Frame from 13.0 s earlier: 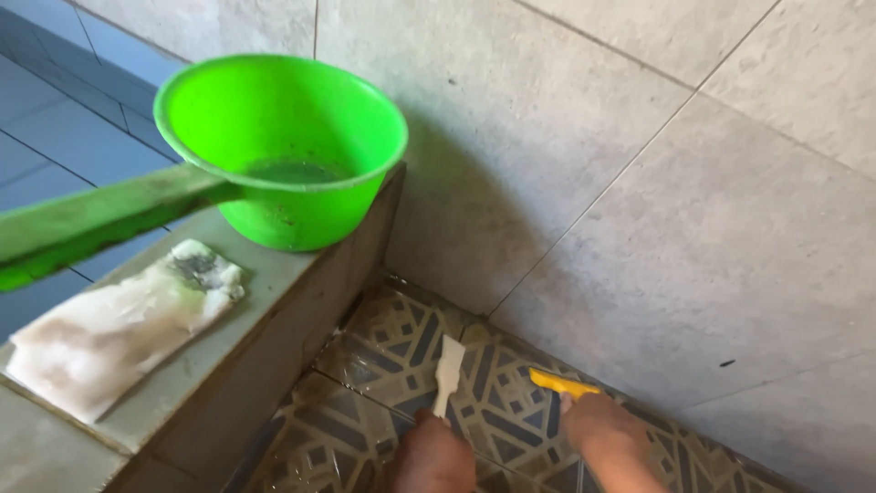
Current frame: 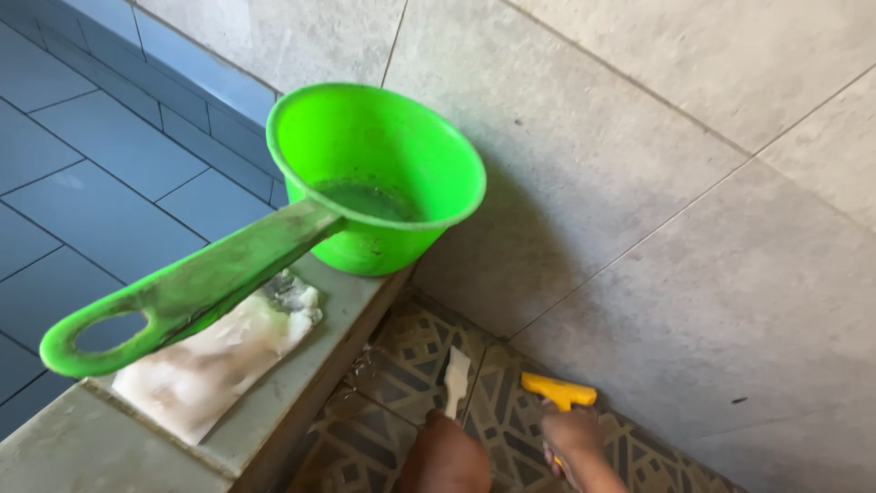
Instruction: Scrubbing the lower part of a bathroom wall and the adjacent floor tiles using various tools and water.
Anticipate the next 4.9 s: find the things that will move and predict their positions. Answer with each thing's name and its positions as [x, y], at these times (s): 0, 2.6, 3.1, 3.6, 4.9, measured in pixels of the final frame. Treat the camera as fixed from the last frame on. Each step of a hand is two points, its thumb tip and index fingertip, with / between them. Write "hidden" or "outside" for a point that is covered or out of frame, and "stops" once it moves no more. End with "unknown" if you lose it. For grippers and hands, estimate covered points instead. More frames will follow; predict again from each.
yellow T-shaped scraper: [560, 394] [548, 387] [557, 386] [550, 390] [539, 377]
right hand: [544, 398]/[542, 429] [539, 390]/[542, 417] [544, 389]/[547, 425] [541, 389]/[543, 427] [531, 383]/[530, 423]

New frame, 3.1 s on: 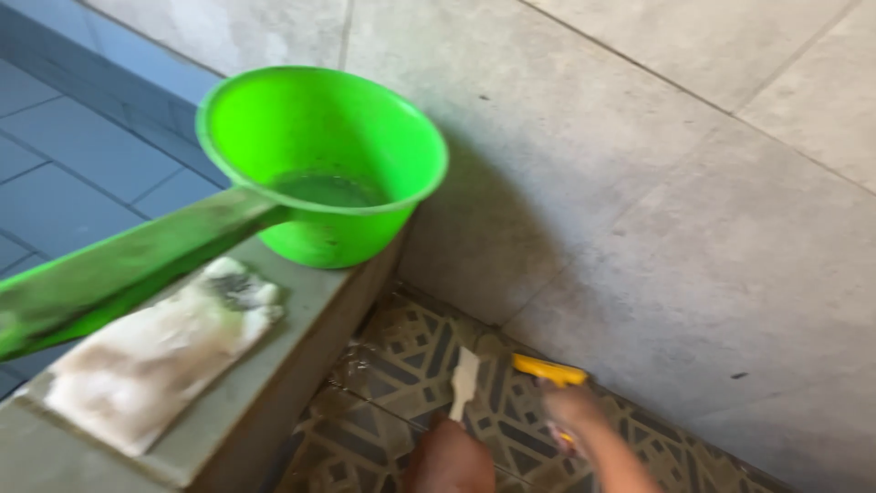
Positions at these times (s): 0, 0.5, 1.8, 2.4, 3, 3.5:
yellow T-shaped scraper: [552, 374] [545, 378] [533, 366] [587, 374] [641, 448] [566, 422]
small white brush: hidden hidden [440, 372] [433, 362] [397, 380] [438, 411]
right hand: [539, 377]/[543, 414] [535, 377]/[539, 416] [525, 373]/[526, 413] [577, 389]/[575, 420] [656, 460]/[640, 473] [575, 437]/[561, 439]

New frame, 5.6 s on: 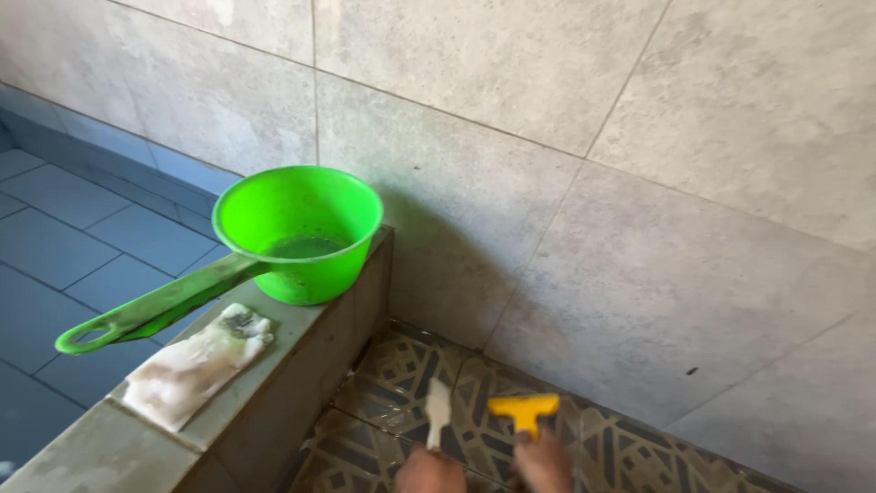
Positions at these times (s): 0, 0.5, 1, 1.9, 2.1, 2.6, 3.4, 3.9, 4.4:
green plastic water dipper: [293, 237] [293, 237] [293, 237] [60, 290] [132, 304] [276, 187] [385, 369] [396, 385] [457, 395]
yellow T-shaped scraper: [524, 411] [486, 356] [439, 286] [437, 271] [454, 277] [592, 307] [589, 412] [644, 433] [565, 458]
small white brush: [437, 412] hidden hidden [403, 324] [429, 318] [573, 332] [571, 421] [626, 440] hidden

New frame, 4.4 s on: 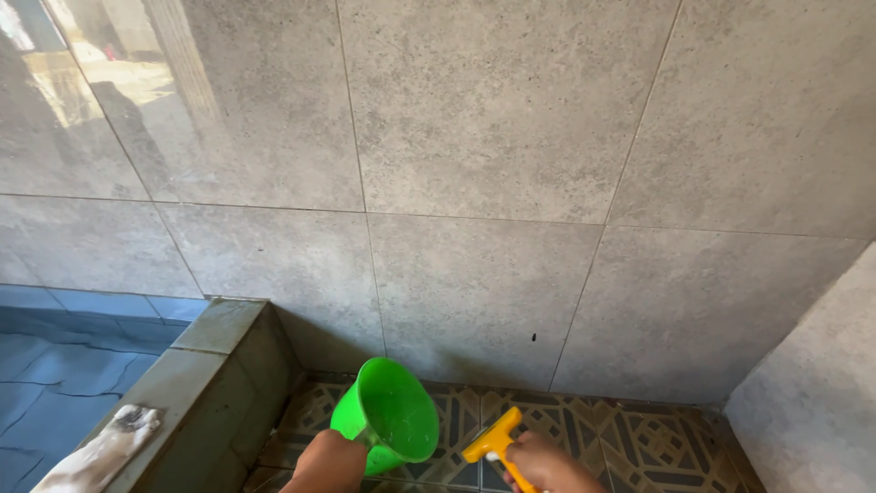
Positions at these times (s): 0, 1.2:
green plastic water dipper: [386, 416] [450, 347]
yellow T-shaped scraper: [495, 440] [494, 397]
left hand: [353, 453]/[345, 456] [409, 427]/[405, 390]
right hand: [508, 448]/[505, 457] [511, 424]/[509, 402]

